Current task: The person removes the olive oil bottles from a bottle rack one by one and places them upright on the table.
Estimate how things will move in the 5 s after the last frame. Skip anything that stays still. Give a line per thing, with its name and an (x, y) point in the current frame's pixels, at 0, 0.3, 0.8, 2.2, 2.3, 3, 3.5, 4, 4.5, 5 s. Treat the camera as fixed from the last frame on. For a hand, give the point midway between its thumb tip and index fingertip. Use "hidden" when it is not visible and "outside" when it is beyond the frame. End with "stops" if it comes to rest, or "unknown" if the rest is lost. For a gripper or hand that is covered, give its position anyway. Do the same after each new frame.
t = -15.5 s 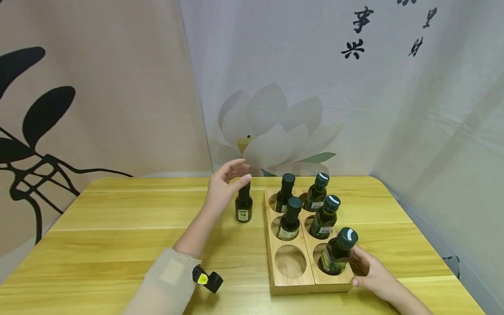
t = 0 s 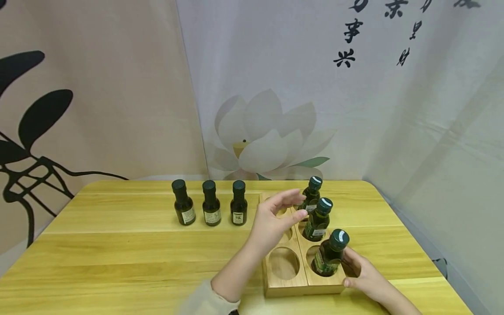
square green olive oil bottle: (329, 254) (329, 254) (331, 255) (333, 241) (333, 239) (308, 218) (276, 209) (252, 208) (242, 211) (239, 221)
left hand: (299, 201) (318, 215) (336, 232) (342, 220) (341, 217) (315, 193) (280, 184) (253, 183) (241, 188) (237, 200)

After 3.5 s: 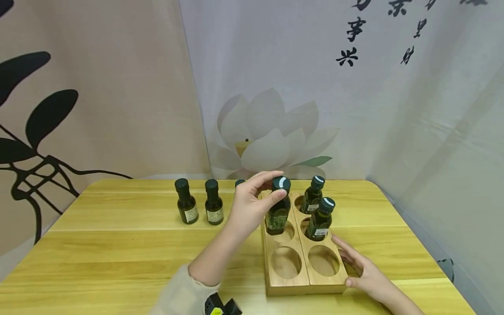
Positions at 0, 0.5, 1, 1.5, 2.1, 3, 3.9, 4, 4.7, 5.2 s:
square green olive oil bottle: (278, 208) (254, 207) (243, 210) (241, 220) stops
left hand: (282, 184) (255, 182) (243, 187) (239, 199) (239, 203) (288, 200) (326, 197) (327, 197) (329, 201) (327, 196)

